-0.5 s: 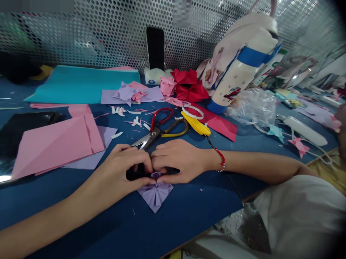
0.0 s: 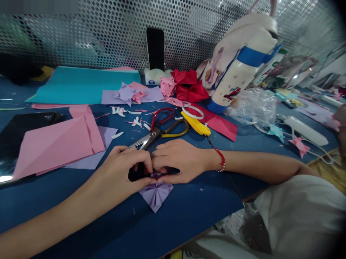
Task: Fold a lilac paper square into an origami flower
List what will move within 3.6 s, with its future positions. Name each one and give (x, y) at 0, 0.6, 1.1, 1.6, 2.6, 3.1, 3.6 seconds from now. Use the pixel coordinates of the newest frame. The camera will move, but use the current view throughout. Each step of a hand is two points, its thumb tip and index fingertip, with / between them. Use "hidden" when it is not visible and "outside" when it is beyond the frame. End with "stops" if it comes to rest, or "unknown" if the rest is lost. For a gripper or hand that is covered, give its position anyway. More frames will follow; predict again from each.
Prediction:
left hand: (151, 175)/(142, 173) (151, 173)/(142, 173) (153, 173)/(140, 173) (156, 169)/(143, 173) (157, 170)/(143, 173) (153, 166)/(144, 171) (148, 168)/(144, 172)
right hand: (150, 184)/(162, 175) (152, 183)/(162, 175) (154, 182)/(163, 175) (155, 179)/(162, 175) (154, 174)/(159, 175) (155, 174)/(158, 174) (157, 172)/(159, 175)

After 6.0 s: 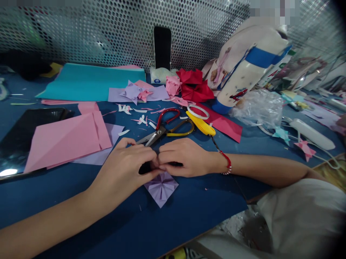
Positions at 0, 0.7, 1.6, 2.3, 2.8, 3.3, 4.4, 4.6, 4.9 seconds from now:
right hand: (158, 165)/(163, 171) (157, 166)/(162, 170) (157, 165)/(161, 171) (159, 167)/(165, 170) (170, 207)/(179, 192) (170, 200)/(171, 194) (167, 181)/(173, 188) stops

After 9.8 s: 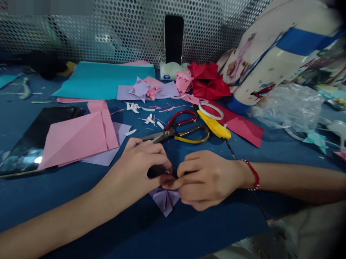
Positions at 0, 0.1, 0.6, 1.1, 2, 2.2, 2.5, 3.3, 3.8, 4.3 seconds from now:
left hand: (167, 168)/(166, 174) (166, 168)/(166, 173) (166, 163)/(166, 172) (160, 166)/(167, 173) (149, 189)/(164, 178) (154, 186)/(165, 178) (153, 184)/(158, 181) (148, 194)/(158, 186) (156, 219)/(165, 192) (155, 199)/(163, 186)
right hand: (173, 198)/(182, 197) (173, 198)/(181, 197) (173, 200)/(183, 197) (173, 201)/(182, 197) (170, 201)/(191, 197) (170, 201)/(191, 197) (171, 202)/(191, 196) (173, 198)/(185, 194) (173, 194)/(181, 195) (176, 180)/(184, 189)

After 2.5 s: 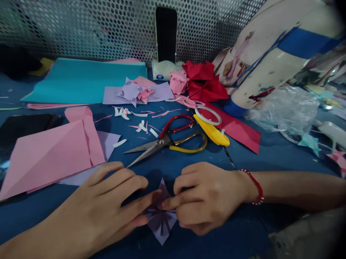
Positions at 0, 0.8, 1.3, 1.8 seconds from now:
left hand: (147, 210)/(153, 199) (141, 222)/(153, 205) (151, 242)/(161, 209) (149, 229)/(159, 204)
right hand: (168, 227)/(190, 215) (170, 222)/(184, 213) (169, 219)/(178, 215) (173, 205)/(182, 210)

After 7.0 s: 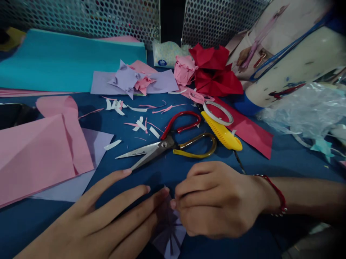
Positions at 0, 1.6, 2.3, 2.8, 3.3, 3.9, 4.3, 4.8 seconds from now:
lilac pleated origami flower in progress: (171, 227) (170, 225) (170, 225) (171, 221) (172, 222) (174, 221) (174, 218) (174, 217)
right hand: (176, 235)/(180, 217) (177, 247)/(187, 229) (181, 248)/(170, 218) (173, 230)/(168, 216) (173, 219)/(181, 211) (173, 227)/(177, 210) (173, 225)/(176, 206) (174, 222)/(178, 209)

